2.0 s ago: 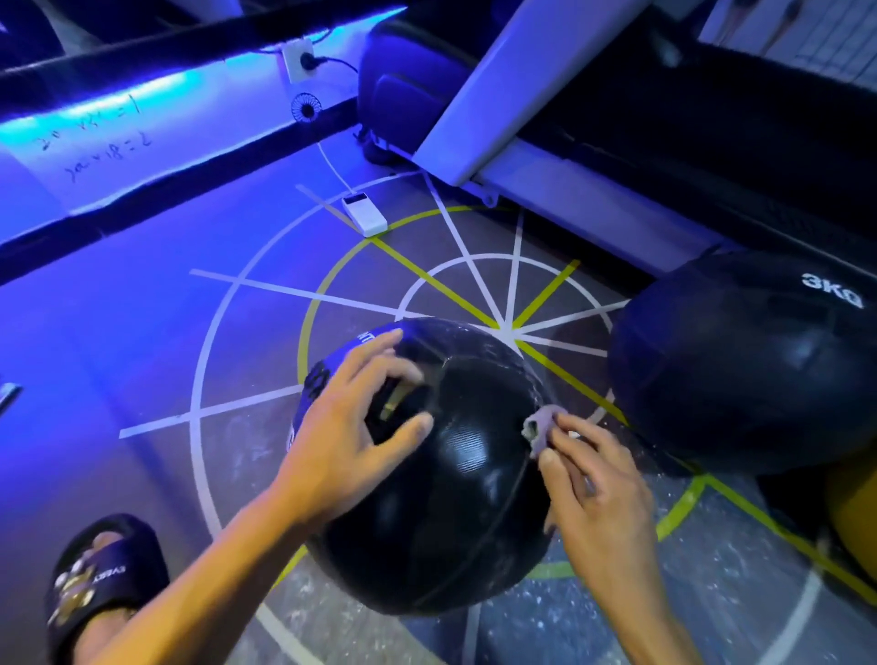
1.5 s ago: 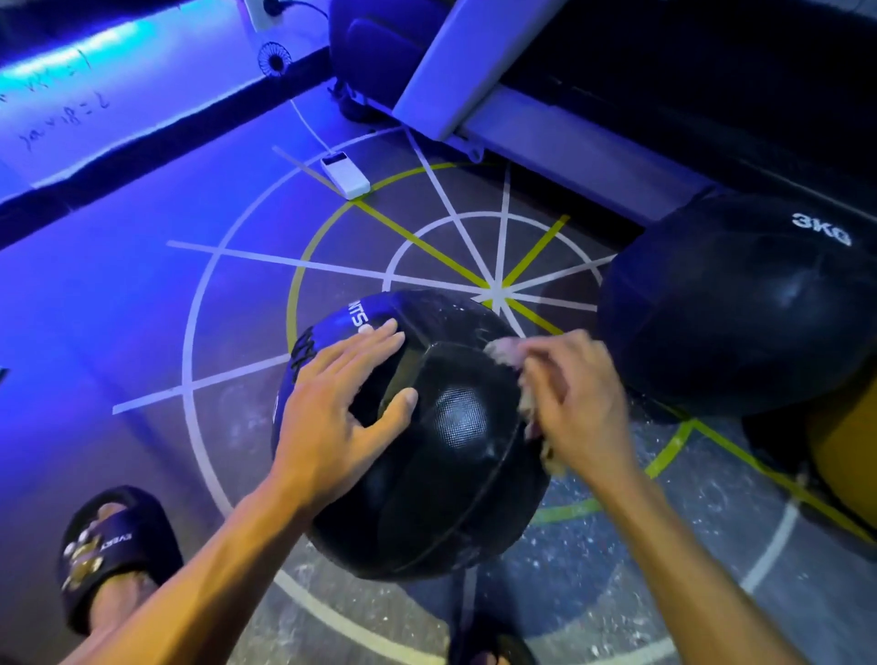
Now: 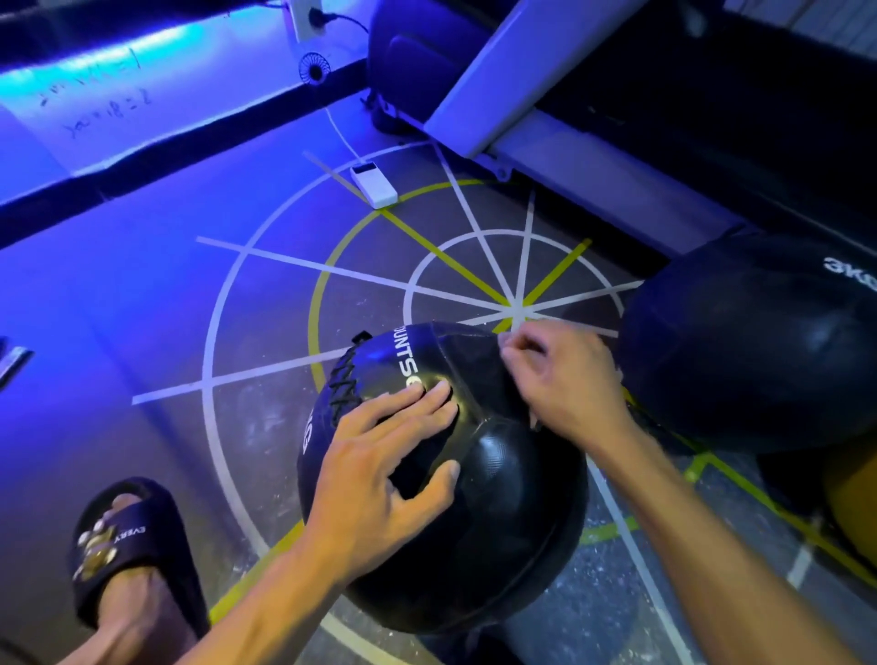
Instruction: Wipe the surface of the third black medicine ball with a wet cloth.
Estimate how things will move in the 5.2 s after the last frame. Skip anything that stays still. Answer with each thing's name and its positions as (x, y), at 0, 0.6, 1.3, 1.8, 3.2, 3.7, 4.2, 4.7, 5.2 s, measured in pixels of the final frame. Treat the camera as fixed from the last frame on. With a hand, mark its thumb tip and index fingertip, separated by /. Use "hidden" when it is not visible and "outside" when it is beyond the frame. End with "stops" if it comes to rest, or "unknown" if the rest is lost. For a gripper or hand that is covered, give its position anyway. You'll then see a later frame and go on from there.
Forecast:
black MOUNTSEA medicine ball: (443, 477) (447, 477) (459, 481) (462, 476) (462, 498) (473, 497) (455, 441) (450, 403) (456, 400)
small pinkish-grey cloth: (510, 343) (475, 337) (487, 363) (481, 348) (462, 395) (622, 498) (587, 489) (539, 372) (534, 454)
left hand: (454, 462)/(453, 405) (464, 461)/(462, 406) (488, 470)/(490, 416) (491, 457)/(492, 406) (420, 498)/(394, 439) (431, 365)/(396, 354) (440, 325)/(416, 308) (461, 292)/(447, 270) (467, 283)/(453, 266)
right hand: (505, 351)/(509, 361) (474, 325)/(485, 341) (490, 342)/(485, 353) (468, 322)/(478, 341) (467, 398)/(477, 397) (625, 463)/(622, 500) (600, 463)/(586, 477) (556, 380)/(547, 363) (556, 448)/(540, 437)

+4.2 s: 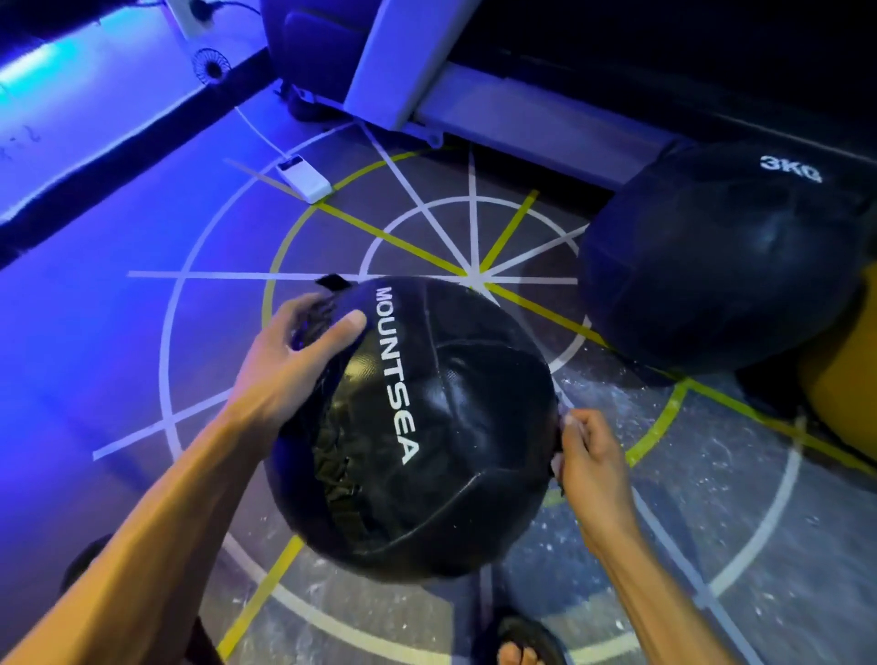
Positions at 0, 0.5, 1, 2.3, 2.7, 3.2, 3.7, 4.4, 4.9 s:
black MOUNTSEA medicine ball: (412, 428) (400, 390) (407, 386) (403, 410) (410, 415) (406, 414) (404, 416) (407, 414) (400, 437)
small pinkish-grey cloth: (560, 446) (473, 340) (478, 427) (523, 379) (521, 315) (463, 364) (485, 381) (494, 360) (632, 327)
left hand: (364, 311)/(344, 299) (381, 272)/(369, 252) (387, 261)/(375, 246) (349, 282)/(379, 267) (371, 304)/(389, 279) (382, 313)/(387, 278) (392, 319)/(394, 278) (392, 320)/(391, 277) (387, 384)/(369, 321)
right hand: (569, 417)/(558, 434) (493, 344)/(479, 328) (500, 417)/(481, 409) (532, 321)/(518, 331) (521, 286)/(515, 253) (480, 371)/(450, 338) (491, 433)/(473, 421) (485, 336)/(489, 296) (610, 320)/(629, 329)

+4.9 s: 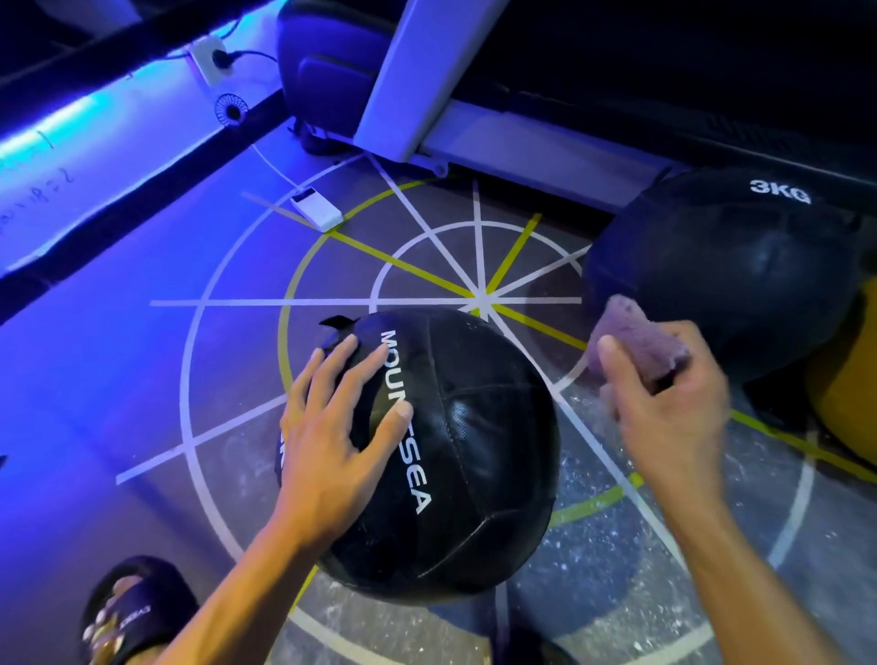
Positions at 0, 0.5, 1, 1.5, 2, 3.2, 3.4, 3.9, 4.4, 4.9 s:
black MOUNTSEA medicine ball: (418, 454) (421, 451) (418, 460) (424, 472) (427, 488) (369, 423) (365, 416) (365, 429) (356, 444) (362, 455)
small pinkish-grey cloth: (633, 346) (495, 384) (520, 350) (468, 338) (514, 354) (560, 420) (464, 418) (396, 394) (495, 388) (472, 360)
left hand: (404, 404)/(386, 345) (407, 397)/(394, 349) (397, 421)/(385, 369) (404, 447)/(392, 394) (357, 399)/(341, 363) (360, 367)/(381, 383) (348, 370)/(374, 388) (344, 400)/(371, 413) (328, 387)/(308, 340) (341, 411)/(319, 357)
right hand: (612, 339)/(630, 347) (509, 404)/(497, 360) (520, 353)/(505, 326) (463, 350)/(434, 325) (516, 358)/(489, 335) (574, 397)/(555, 393) (461, 447)/(446, 400) (402, 416)/(366, 373) (505, 399)/(492, 358) (473, 370)/(459, 333)

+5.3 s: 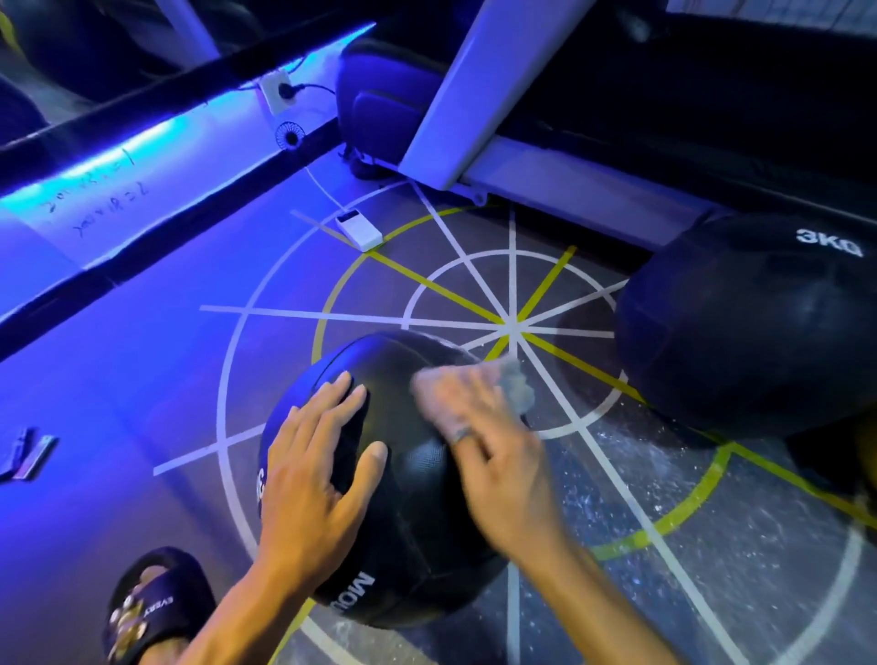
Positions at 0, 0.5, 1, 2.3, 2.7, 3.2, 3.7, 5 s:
black MOUNTSEA medicine ball: (395, 479) (391, 484) (397, 496) (386, 521) (369, 591) outside outside outside
small pinkish-grey cloth: (469, 391) (439, 381) (538, 447) (410, 386) (519, 463) outside outside (536, 629)
left hand: (376, 442)/(365, 388) (370, 461)/(366, 404) (377, 431)/(362, 372) (375, 485)/(361, 415) (359, 567)/(351, 478) outside outside outside
right hand: (456, 426)/(432, 375) (456, 403)/(428, 370) (543, 463)/(532, 418) (417, 397)/(378, 380) (521, 462)/(490, 452) outside outside (552, 661)/(508, 607)

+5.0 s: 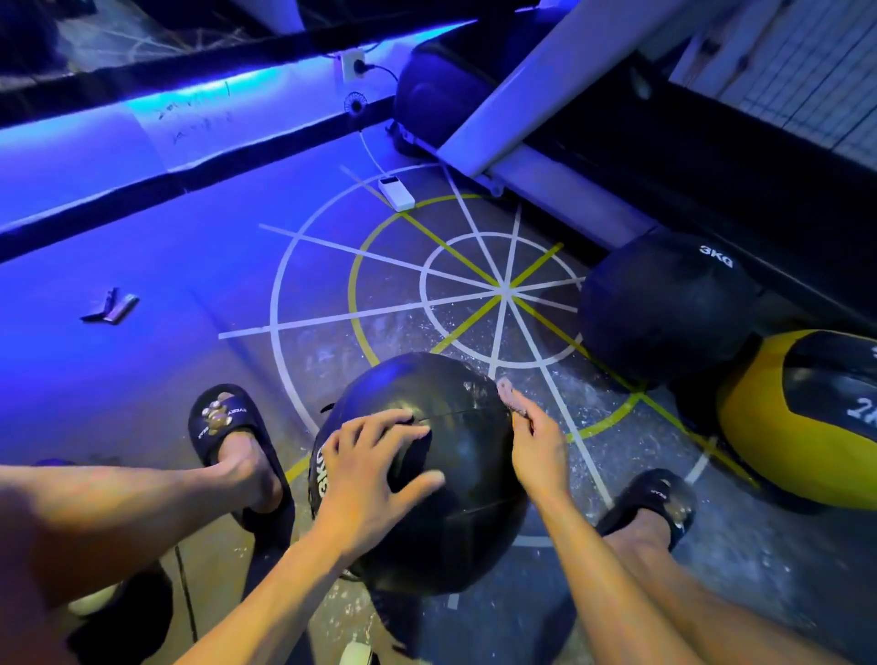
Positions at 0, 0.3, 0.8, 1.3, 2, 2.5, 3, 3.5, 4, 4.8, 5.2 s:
black MOUNTSEA medicine ball: (419, 473) (427, 484) (433, 494) (433, 494) (429, 500) (433, 519) (436, 516) (437, 522) (441, 528) stops
small pinkish-grey cloth: (511, 398) (490, 430) (519, 409) (494, 446) (535, 456) (518, 433) (469, 403) (522, 421) (557, 491) (531, 460) (508, 428)
left hand: (442, 472)/(424, 421) (449, 471)/(428, 416) (460, 494)/(440, 433) (454, 494)/(437, 433) (457, 494)/(442, 440) (456, 488)/(423, 411) (455, 489)/(423, 413) (457, 487)/(435, 424) (408, 464)/(367, 425) (446, 454)/(407, 419) (446, 469)/(409, 426)
right hand: (517, 413)/(498, 386) (480, 467)/(465, 421) (529, 416)/(511, 390) (490, 493)/(469, 451) (520, 478)/(510, 447) (522, 446)/(506, 420) (471, 422)/(440, 404) (531, 425)/(512, 419) (560, 518)/(542, 498) (535, 483)/(525, 448) (519, 443)/(498, 418)

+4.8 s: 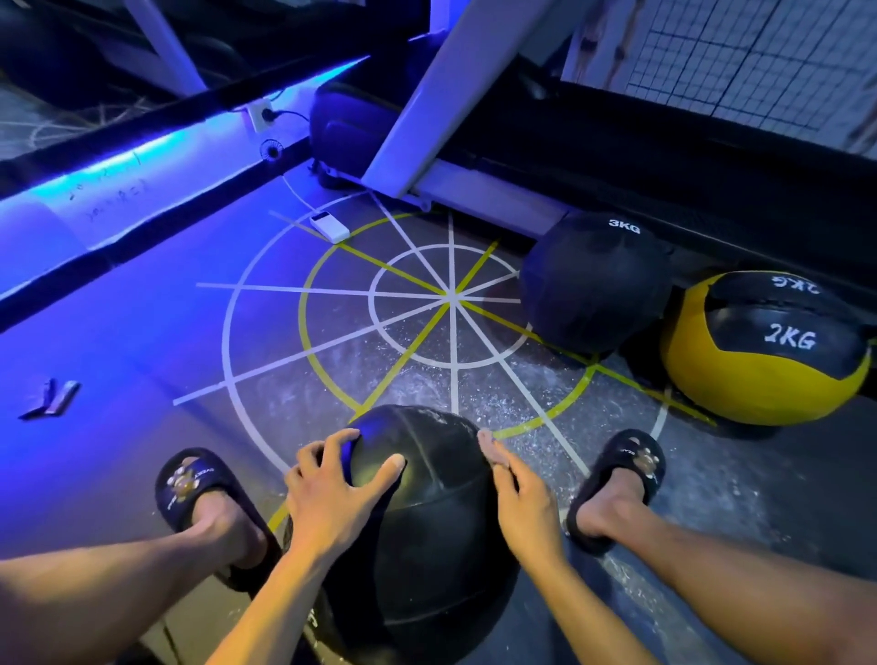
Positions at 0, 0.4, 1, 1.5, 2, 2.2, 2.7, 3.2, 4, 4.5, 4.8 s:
black MOUNTSEA medicine ball: (407, 532) (408, 536) (412, 537) (415, 538) (423, 544) (432, 540) (387, 489) (366, 499) (367, 501) (376, 502) (377, 500)
small pinkish-grey cloth: (489, 447) (462, 422) (458, 413) (486, 427) (528, 489) (540, 505) (488, 462) (421, 448) (405, 405) (432, 392) (428, 387)
left hand: (403, 459)/(364, 437) (405, 473)/(366, 442) (415, 480)/(374, 446) (383, 455)/(353, 440) (331, 461)/(341, 493) (348, 444)/(363, 455) (356, 442)/(354, 431) (369, 461)/(348, 420) (380, 480)/(364, 438) (393, 490)/(375, 445) (391, 491)/(375, 445)
right hand: (497, 467)/(481, 437) (475, 434)/(450, 415) (465, 410)/(444, 407) (490, 437)/(470, 430) (530, 489)/(516, 477) (536, 498)/(520, 488) (496, 473)/(480, 450) (418, 483)/(403, 441) (413, 427)/(388, 405) (446, 400)/(422, 385) (438, 392)/(415, 388)

